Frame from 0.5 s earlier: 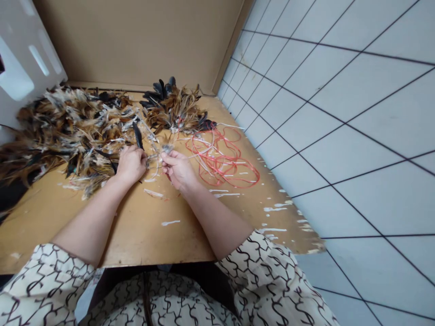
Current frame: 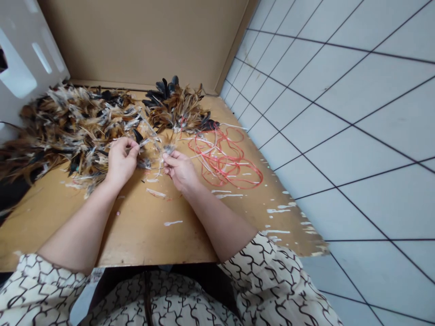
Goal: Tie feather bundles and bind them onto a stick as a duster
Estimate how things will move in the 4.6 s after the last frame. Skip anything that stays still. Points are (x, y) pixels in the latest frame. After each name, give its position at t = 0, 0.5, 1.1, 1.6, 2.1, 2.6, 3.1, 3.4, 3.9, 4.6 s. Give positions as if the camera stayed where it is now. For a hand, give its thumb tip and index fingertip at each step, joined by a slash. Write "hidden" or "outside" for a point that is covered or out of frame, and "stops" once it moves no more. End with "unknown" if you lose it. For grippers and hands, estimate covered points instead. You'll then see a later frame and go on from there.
left hand: (137, 147)/(137, 149) (161, 159)/(154, 155) (160, 163)/(155, 160) (164, 161)/(161, 161) (164, 161)/(159, 164) (139, 155)/(138, 154) (138, 164)/(145, 167) (137, 161)/(143, 162) (138, 153)/(144, 153) (140, 152)/(139, 156)
right hand: (159, 153)/(167, 159) (156, 157)/(161, 160) (154, 158)/(159, 161) (155, 154)/(160, 159) (154, 155)/(156, 159) (161, 151)/(165, 155) (158, 155)/(160, 157) stops

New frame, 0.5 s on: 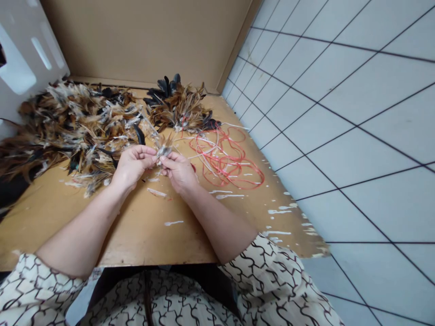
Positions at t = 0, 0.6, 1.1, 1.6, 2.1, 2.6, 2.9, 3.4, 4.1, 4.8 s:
brown and grey feather bundle: (164, 151) (162, 151) (166, 149) (166, 152) (171, 149) (168, 150) (169, 149) (169, 149) (170, 150) (157, 157)
left hand: (162, 159)/(155, 154) (161, 163)/(157, 159) (165, 161)/(163, 160) (166, 161)/(160, 164) (140, 153)/(139, 153) (139, 163)/(146, 166) (138, 160)/(144, 161) (139, 152)/(145, 152) (141, 151)/(140, 155) (148, 153)/(147, 156)
right hand: (157, 156)/(163, 159) (155, 157)/(160, 161) (156, 154)/(161, 158) (156, 154)/(157, 158) (163, 150)/(166, 154) (159, 154)/(161, 157) (160, 153)/(162, 157) (160, 153)/(162, 157) (161, 154)/(162, 158) (150, 161)/(156, 166)

